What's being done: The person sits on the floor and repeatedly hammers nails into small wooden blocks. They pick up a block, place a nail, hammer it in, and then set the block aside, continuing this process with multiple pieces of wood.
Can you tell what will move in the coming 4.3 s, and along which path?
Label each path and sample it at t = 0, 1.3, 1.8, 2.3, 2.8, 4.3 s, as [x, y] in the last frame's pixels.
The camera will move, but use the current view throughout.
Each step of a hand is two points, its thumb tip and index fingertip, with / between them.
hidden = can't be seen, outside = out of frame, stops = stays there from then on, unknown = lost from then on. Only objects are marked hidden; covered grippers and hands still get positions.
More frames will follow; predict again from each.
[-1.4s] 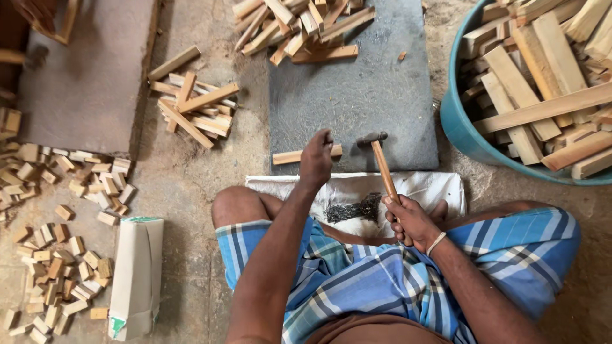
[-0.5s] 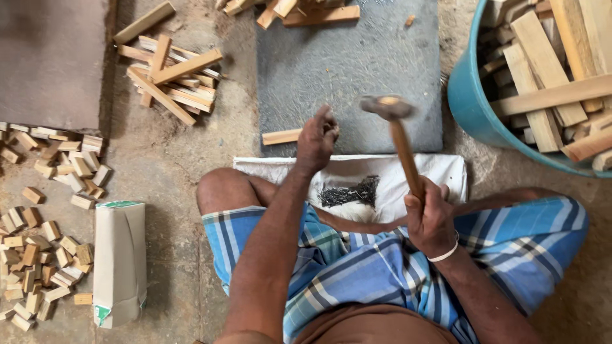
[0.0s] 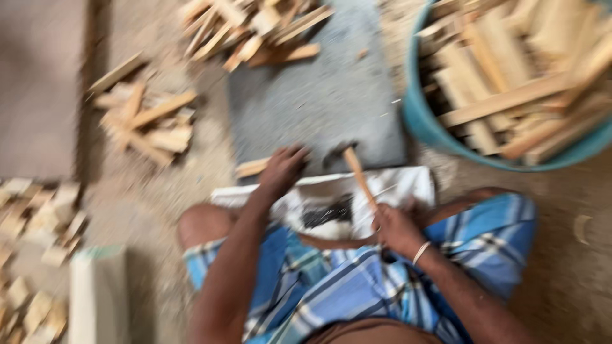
hammer with wooden handle: [358, 176] [341, 215] [341, 215] [341, 215] [341, 215] [346, 187]
pale wooden stick: [271, 163] [157, 80] stops
bunch of wooden sticks: hidden [484, 43] [478, 55] [291, 148] [289, 145] [275, 116]
left hand: [303, 163]/[305, 149] [273, 167]/[261, 148] [273, 167]/[263, 151] [262, 166]/[250, 149] [277, 171]/[275, 155] [338, 218]/[347, 209]
right hand: [371, 210]/[371, 220] [459, 100]/[514, 41] [469, 100]/[508, 55] [314, 152]/[298, 132] [353, 193]/[361, 157] [367, 202]/[363, 196]

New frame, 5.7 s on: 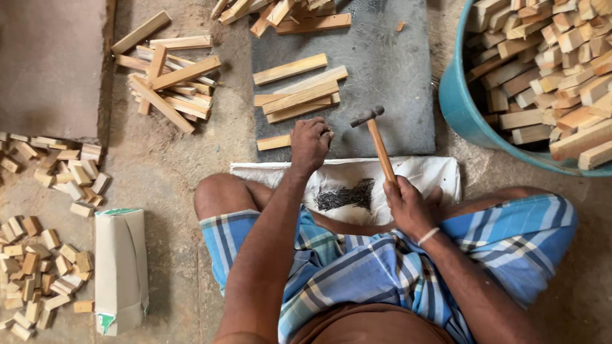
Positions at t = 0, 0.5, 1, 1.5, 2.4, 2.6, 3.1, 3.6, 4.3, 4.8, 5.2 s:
hammer with wooden handle: [381, 151] [363, 155] [368, 148] [386, 171] [384, 169] [384, 172] [394, 175] [380, 175] [381, 155] [370, 148] [359, 144]
pale wooden stick: [292, 140] [294, 139] [295, 138] [305, 127] [298, 133] stops
left hand: [332, 135]/[328, 131] [334, 134]/[331, 130] [327, 139]/[319, 115] [294, 113]/[278, 108] [358, 184]/[364, 176] [362, 194]/[363, 189] [360, 191]/[359, 174] [340, 170]/[345, 160] [335, 127]/[327, 110] [335, 127]/[330, 112] [325, 125]/[317, 102]
right hand: [383, 182]/[385, 190] [383, 186]/[388, 173] [385, 184]/[393, 177] [385, 182]/[382, 180] [386, 172]/[382, 180] [383, 171]/[382, 175] [376, 175]/[373, 172] [373, 178]/[374, 184] [382, 183]/[384, 189] [385, 180]/[392, 168] [378, 177]/[387, 167]

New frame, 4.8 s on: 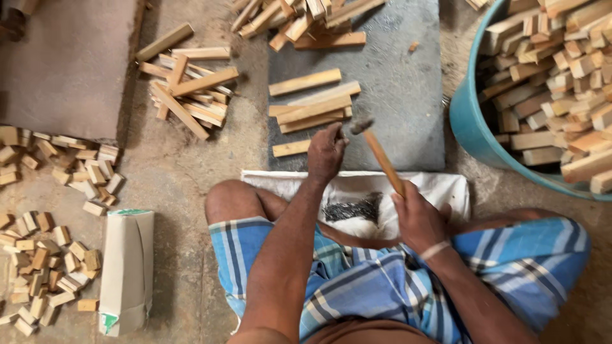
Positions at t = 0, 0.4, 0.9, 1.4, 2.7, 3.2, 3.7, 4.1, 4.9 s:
hammer with wooden handle: [382, 161] [370, 156] [406, 176] [400, 170] [372, 167] [374, 171] [384, 167] [369, 167] [401, 166]
pale wooden stick: [308, 146] [308, 146] [213, 98] [181, 108] stops
pale wooden stick: [314, 110] [314, 110] [314, 110] [339, 143] [305, 152] stops
left hand: [345, 140]/[341, 125] [335, 138]/[329, 115] [272, 117]/[265, 99] [313, 142]/[320, 138] [337, 182]/[338, 173] [334, 165]/[326, 149] [338, 146]/[335, 130] [339, 146]/[334, 132] [334, 142]/[334, 124]
right hand: [394, 194]/[401, 184] [386, 192]/[395, 182] [407, 208]/[406, 218] [397, 202]/[397, 205] [362, 190]/[364, 188] [379, 192]/[365, 192] [384, 197]/[387, 203] [385, 201]/[395, 186] [401, 199]/[402, 206]

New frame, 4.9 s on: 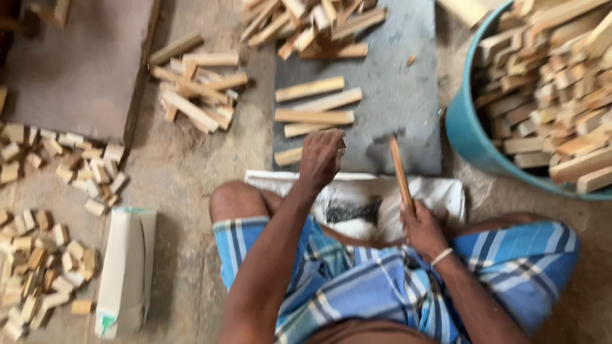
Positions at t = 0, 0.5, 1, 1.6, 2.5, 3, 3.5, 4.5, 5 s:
hammer with wooden handle: [400, 172] [398, 170] [378, 177] [386, 172] [383, 166] [384, 172] [398, 189] stops
left hand: [336, 148]/[336, 130] [313, 156]/[299, 148] [355, 207]/[360, 202] [333, 162]/[329, 158] [397, 181]/[392, 170] [364, 219]/[365, 206] [370, 209]/[373, 202] [339, 249]/[340, 240] [356, 274]/[358, 261]
right hand: [400, 203]/[401, 211] [394, 201]/[395, 208] [381, 210]/[383, 214] [385, 202]/[385, 207] [374, 205]/[376, 201] [373, 199]/[375, 199] [375, 245]/[377, 218] [422, 237]/[424, 213] [394, 260]/[393, 234]

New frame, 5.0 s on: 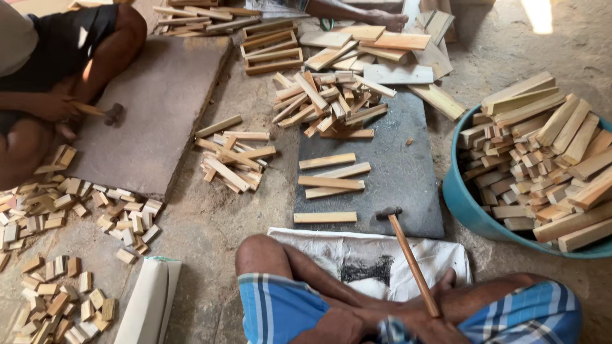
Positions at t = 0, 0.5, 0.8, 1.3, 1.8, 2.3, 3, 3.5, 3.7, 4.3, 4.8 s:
hammer with wooden handle: [407, 251] [407, 251] [407, 251] [407, 251] [407, 251] [400, 242] [394, 234] [391, 230] [384, 229] [394, 239] [406, 243]
pale wooden stick: [325, 218] [325, 218] [325, 218] [325, 218] [325, 218] [325, 218] [325, 218] [318, 219] [318, 219] [317, 219] [251, 182]
left hand: [370, 336]/[371, 323] [365, 290]/[365, 278] [365, 269]/[372, 265] [370, 275]/[375, 270] [374, 272]/[375, 271] [370, 266]/[368, 265] [342, 231]/[340, 231] [351, 220]/[347, 205] [351, 223]/[347, 209] [345, 226]/[342, 203] [295, 198]/[301, 190]
right hand: [407, 325]/[404, 297] [409, 330]/[409, 300] [425, 329]/[426, 296] [447, 322]/[448, 287] [433, 290]/[447, 262] [399, 264]/[396, 257] [393, 259]/[389, 258] [395, 259]/[397, 261] [396, 263]/[401, 252] [400, 269]/[405, 258] [407, 275]/[408, 282]

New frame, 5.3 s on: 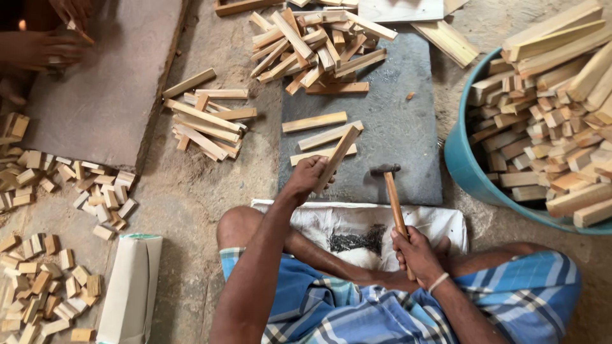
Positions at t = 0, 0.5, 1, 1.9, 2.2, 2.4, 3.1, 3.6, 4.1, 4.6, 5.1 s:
hammer with wooden handle: [395, 205] [393, 203] [381, 204] [386, 206] [385, 203] [386, 205] [386, 203] [382, 198] [385, 193] [394, 190] [403, 203]
orange-brown wooden stick: [336, 159] [323, 178] [312, 181] [312, 181] [312, 181] [312, 181] [312, 181] [310, 182] [310, 182] [311, 182] [329, 176]
left hand: [325, 159]/[330, 164] [318, 182]/[320, 178] [361, 238]/[366, 234] [363, 235]/[364, 226] [363, 232]/[367, 227] [360, 228]/[364, 217] [331, 182]/[329, 171] [344, 178]/[337, 163] [344, 179]/[337, 162] [345, 181]/[345, 165] [309, 179]/[292, 167]
right hand: [392, 233]/[394, 239] [390, 228]/[393, 236] [381, 232]/[380, 234] [381, 233]/[380, 232] [382, 232]/[380, 230] [383, 231]/[381, 230] [388, 230]/[383, 231] [387, 231]/[393, 232] [398, 232]/[404, 221] [402, 228]/[407, 230] [400, 227]/[400, 234]

